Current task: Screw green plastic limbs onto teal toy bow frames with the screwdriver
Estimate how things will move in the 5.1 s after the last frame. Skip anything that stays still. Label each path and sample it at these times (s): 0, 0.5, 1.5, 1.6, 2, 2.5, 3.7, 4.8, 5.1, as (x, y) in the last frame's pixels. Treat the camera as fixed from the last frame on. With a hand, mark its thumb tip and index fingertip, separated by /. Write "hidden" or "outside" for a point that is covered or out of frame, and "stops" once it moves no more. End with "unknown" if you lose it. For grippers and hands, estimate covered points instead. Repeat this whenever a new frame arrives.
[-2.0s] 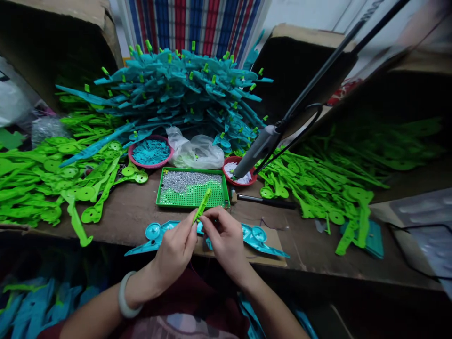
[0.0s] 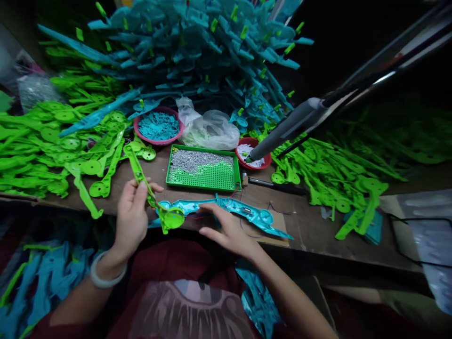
green plastic limb half: (150, 197) (155, 200) (169, 201) (166, 202) (142, 200) (171, 193) (158, 192) (161, 191) (162, 192)
teal toy bow frame: (218, 207) (229, 213) (234, 210) (234, 210) (236, 211) (238, 211) (228, 208) (233, 212) (236, 211)
left hand: (147, 183)/(152, 183) (151, 190)/(150, 193) (167, 191)/(165, 194) (166, 189)/(163, 193) (144, 185)/(141, 188) (173, 184)/(170, 187) (160, 182)/(156, 185) (167, 206)/(168, 207) (175, 217)/(172, 207)
right hand: (201, 225)/(199, 205) (251, 206)/(249, 202) unknown

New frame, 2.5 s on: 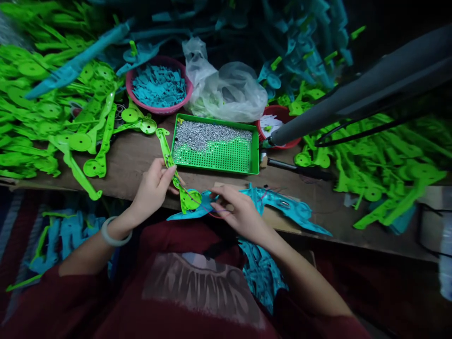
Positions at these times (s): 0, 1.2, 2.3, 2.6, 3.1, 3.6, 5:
green plastic limb half: (174, 177) (161, 175) (163, 173) (164, 174) (153, 174) (153, 175) (156, 169)
teal toy bow frame: (253, 199) (240, 194) (246, 199) (249, 198) (233, 193) (235, 195) (231, 196)
left hand: (177, 168)/(174, 169) (161, 163)/(157, 166) (171, 191)/(172, 192) (179, 202)/(176, 191) (166, 200)/(168, 188) (169, 201)/(170, 189) (180, 197)/(188, 193)
right hand: (215, 203)/(206, 191) (209, 214)/(200, 196) (184, 195)/(182, 201) (188, 195)/(186, 199) (175, 187)/(167, 190) (171, 195)/(170, 199) (201, 194)/(192, 195)

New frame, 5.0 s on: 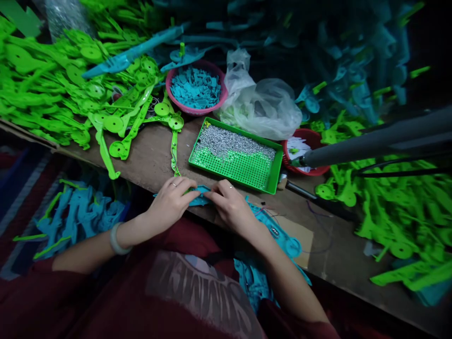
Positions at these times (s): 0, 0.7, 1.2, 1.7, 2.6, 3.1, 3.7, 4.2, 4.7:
green plastic limb half: (174, 163) (177, 167) (177, 167) (176, 167) (177, 161) (177, 161) (177, 161) (177, 161) (181, 180)
teal toy bow frame: (240, 207) (242, 212) (236, 208) (235, 207) (249, 212) (247, 210) (240, 208) (250, 219) (255, 216)
translucent plastic blade insert: hidden hidden hidden hidden hidden (439, 247) (138, 174) (172, 177) (171, 177)
left hand: (191, 196)/(200, 193) (201, 206)/(210, 195) (204, 203)/(209, 197) (206, 203)/(212, 196) (209, 198)/(226, 200) (215, 200)/(228, 197) (162, 182)/(161, 180) (177, 182)/(175, 177) (178, 182)/(175, 180)
right hand: (212, 198)/(202, 196) (227, 204)/(218, 199) (230, 203)/(222, 203) (231, 203)/(222, 198) unknown

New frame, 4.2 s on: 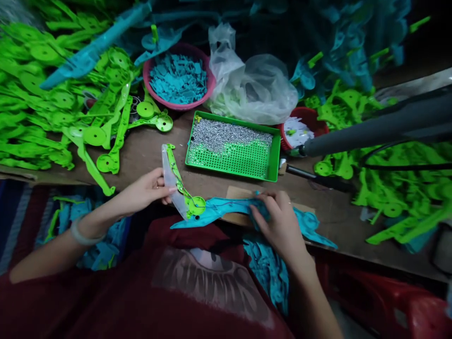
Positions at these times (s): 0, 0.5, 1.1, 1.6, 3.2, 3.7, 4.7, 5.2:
green plastic limb half: (181, 186) (182, 185) (182, 188) (181, 180) (181, 180) (181, 180) (188, 191) (190, 189)
teal toy bow frame: (256, 209) (262, 210) (266, 209) (276, 208) hidden (276, 240) (240, 214) (238, 214)
green plastic limb cover: hidden hidden hidden hidden hidden (111, 139) (183, 188) (187, 187)
left hand: (178, 190)/(174, 184) (179, 190)/(175, 187) (178, 154)/(167, 162) (227, 216)/(229, 205) outside (135, 178)/(115, 178) (188, 228)/(185, 200) (181, 224)/(183, 209)
right hand: (253, 205)/(252, 200) (195, 222)/(192, 195) (198, 221)/(188, 208) (296, 213)/(292, 212) unknown

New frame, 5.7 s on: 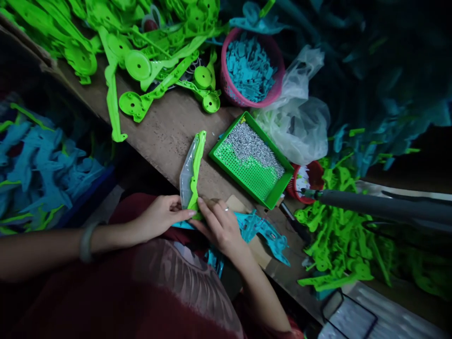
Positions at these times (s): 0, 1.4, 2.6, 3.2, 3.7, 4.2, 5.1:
green plastic limb half: (192, 183) (155, 165) (133, 170) (133, 175) (162, 174) hidden hidden
teal toy bow frame: (246, 225) (286, 222) (294, 222) (296, 224) (304, 225) (308, 240) (296, 230)
green plastic limb cover: (195, 179) (193, 183) (186, 193) (184, 199) (202, 195) (191, 150) (203, 168)
left hand: (195, 214)/(197, 211) (196, 203)/(194, 188) (193, 207)/(196, 200) (192, 212)/(199, 204) (190, 207)/(195, 198) (200, 200)/(209, 184) (203, 183)/(201, 171)
right hand: (196, 222)/(198, 198) (214, 206)/(216, 197) (213, 213)/(217, 214) (214, 215)/(218, 219) (230, 207)/(241, 199) (194, 150)/(189, 144) (200, 131)/(216, 116)

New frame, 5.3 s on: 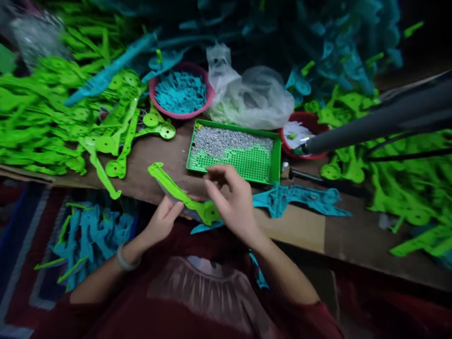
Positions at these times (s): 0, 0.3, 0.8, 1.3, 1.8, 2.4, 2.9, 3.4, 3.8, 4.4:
green plastic limb half: (181, 192) (176, 190) (172, 189) (172, 189) (174, 191) (176, 191) (171, 193) (176, 190) (189, 189) (189, 189)
translucent plastic blade insert: (175, 200) (172, 188) (170, 186) (168, 186) (170, 187) (169, 197) (170, 198) (174, 201) (184, 195) (184, 195)
green plastic limb cover: (182, 197) (175, 196) (171, 197) (171, 197) (172, 198) (175, 196) (170, 199) (176, 194) (191, 192) (191, 192)
gray electric screwdriver: (378, 122) (378, 122) (378, 122) (378, 122) (378, 122) (378, 122) (378, 122) (378, 122) (378, 122) (450, 69)
left hand: (183, 201)/(187, 193) (181, 205)/(184, 196) (179, 207)/(183, 196) (179, 207)/(184, 198) (180, 207)/(183, 197) (185, 199)/(186, 198) (168, 194)/(170, 187) (160, 177)/(158, 174) (162, 178)/(154, 166) (230, 181)/(242, 164)
right hand: (206, 180)/(203, 173) (198, 210)/(198, 201) (194, 208)/(189, 201) (192, 207)/(188, 200) (191, 208)/(189, 202) (189, 210)/(195, 203) (191, 215)/(195, 213) (188, 208)/(192, 209) (276, 189)/(278, 187) (305, 126)/(326, 97)

